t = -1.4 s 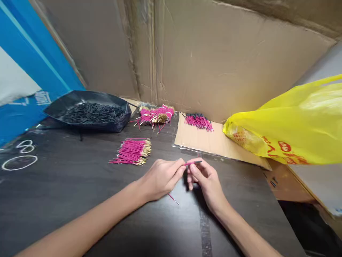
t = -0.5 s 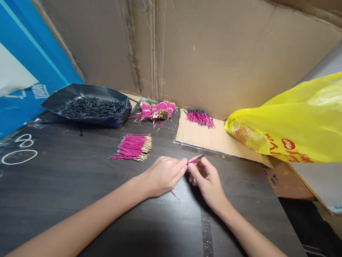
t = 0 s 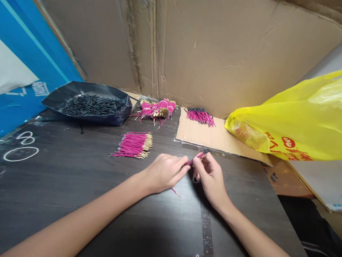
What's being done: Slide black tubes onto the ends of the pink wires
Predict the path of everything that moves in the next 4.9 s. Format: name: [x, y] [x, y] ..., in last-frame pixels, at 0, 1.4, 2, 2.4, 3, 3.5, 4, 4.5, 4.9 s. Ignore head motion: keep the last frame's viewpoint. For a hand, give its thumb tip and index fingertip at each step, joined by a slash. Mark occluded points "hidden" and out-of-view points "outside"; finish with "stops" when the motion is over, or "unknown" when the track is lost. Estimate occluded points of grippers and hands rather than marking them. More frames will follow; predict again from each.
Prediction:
small bunch of pink wires with black tubes: [197, 158] [215, 123] [210, 120] stops
single pink wire: [173, 190] [173, 190] [173, 190] [173, 190] [173, 190] [166, 184] [163, 187] [162, 193] [162, 185]
pile of loose gold-tipped pink wires: [135, 145] [135, 145] [135, 145] [135, 145] [135, 145] [140, 149] [140, 149] [145, 152] [163, 177]
left hand: [188, 168]/[184, 168] [187, 167]/[182, 171] [187, 169]/[181, 173] [181, 156]/[182, 161] [148, 126]/[150, 126] [151, 129]/[146, 136] [149, 130]/[145, 135] [154, 133]/[150, 140] [172, 151]/[169, 156]
right hand: [194, 159]/[194, 164] [214, 114]/[214, 119] [207, 117]/[211, 119] [204, 132]/[204, 134] [175, 194]/[177, 190] [177, 191]/[178, 193] [176, 193]/[179, 194] [175, 193]/[179, 193] [177, 187]/[179, 189]

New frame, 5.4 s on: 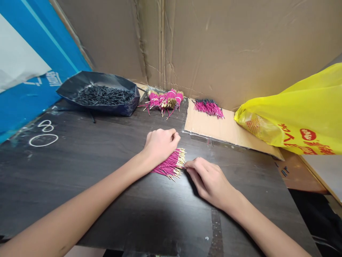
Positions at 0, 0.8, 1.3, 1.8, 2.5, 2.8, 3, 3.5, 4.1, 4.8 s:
left hand: [176, 133]/[173, 142] [182, 138]/[175, 146] [178, 129]/[172, 138] [122, 96]/[121, 99] [118, 100]/[122, 108] unknown
right hand: [190, 172]/[184, 170] [186, 174]/[182, 172] [184, 177]/[183, 173] [185, 178]/[184, 176] [186, 178]/[183, 177] [186, 179]/[184, 179] stops

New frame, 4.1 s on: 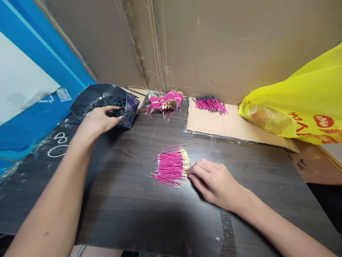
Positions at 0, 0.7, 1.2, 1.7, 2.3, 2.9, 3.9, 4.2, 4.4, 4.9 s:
handful of short black tubes: hidden hidden hidden [119, 111] [99, 83] [90, 82] [84, 82] [83, 82] [81, 81] hidden
left hand: [121, 118]/[118, 110] [118, 121]/[119, 109] [123, 119]/[120, 115] [120, 120]/[121, 115] [119, 87]/[110, 88] [97, 73]/[97, 71] [86, 71]/[85, 76] [84, 71]/[83, 76] [81, 68]/[82, 77] unknown

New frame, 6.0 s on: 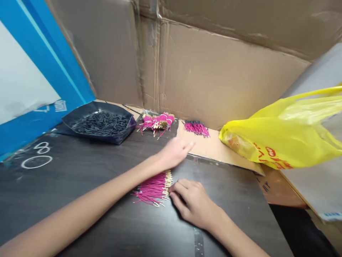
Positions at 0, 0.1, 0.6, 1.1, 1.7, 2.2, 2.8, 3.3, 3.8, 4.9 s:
few gold-tipped pink wires: hidden hidden hidden hidden [165, 162] [164, 163] [169, 153] [171, 158] [175, 163] [178, 172]
left hand: [194, 142]/[181, 155] [201, 162]/[188, 170] [201, 166]/[190, 170] [179, 145]/[184, 149] [167, 162]/[164, 164] [166, 162]/[163, 166] [168, 154]/[168, 155] [171, 159]/[171, 161] [173, 164]/[173, 165] [177, 173]/[174, 176]
right hand: [173, 195]/[171, 196] [174, 194]/[172, 195] [180, 190]/[176, 192] [192, 173]/[188, 173] [188, 176]/[181, 169] [187, 176]/[182, 173] [187, 177]/[183, 173] [188, 178]/[182, 175] stops

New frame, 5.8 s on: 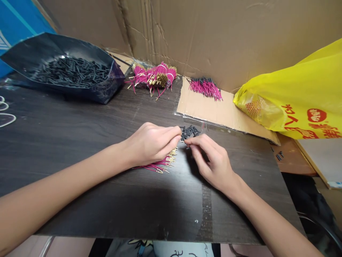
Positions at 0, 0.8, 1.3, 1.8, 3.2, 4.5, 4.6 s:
few gold-tipped pink wires: [180, 139] [181, 141] [180, 142] [180, 144] [180, 143] [185, 149] [185, 148]
single short black tube: [185, 142] [185, 144] [184, 147] [183, 149] [182, 152] [188, 149] [188, 149]
left hand: [179, 138]/[174, 142] [179, 140]/[173, 145] [177, 141]/[172, 146] [177, 141]/[173, 146] [177, 142]/[173, 146] [183, 151]/[172, 152] [183, 151]/[171, 152]
right hand: [193, 149]/[184, 145] [193, 150]/[184, 148] [192, 152]/[183, 150] [190, 154]/[183, 152] [190, 155]/[182, 155] stops

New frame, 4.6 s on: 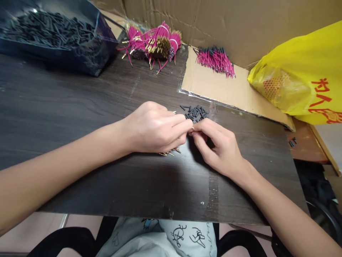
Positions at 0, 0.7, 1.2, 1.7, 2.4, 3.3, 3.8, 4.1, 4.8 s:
left hand: [188, 131]/[174, 133] [185, 131]/[174, 134] [187, 131]/[183, 132] [184, 130]/[184, 132] [185, 130]/[183, 132] [185, 132]/[184, 133] [184, 132]/[185, 131] [185, 132]/[186, 131] [187, 131]/[182, 131]
right hand: [196, 136]/[188, 137] [198, 133]/[191, 131] [198, 133]/[193, 129] [198, 133]/[196, 131] [199, 132]/[194, 131] [196, 135]/[193, 135] stops

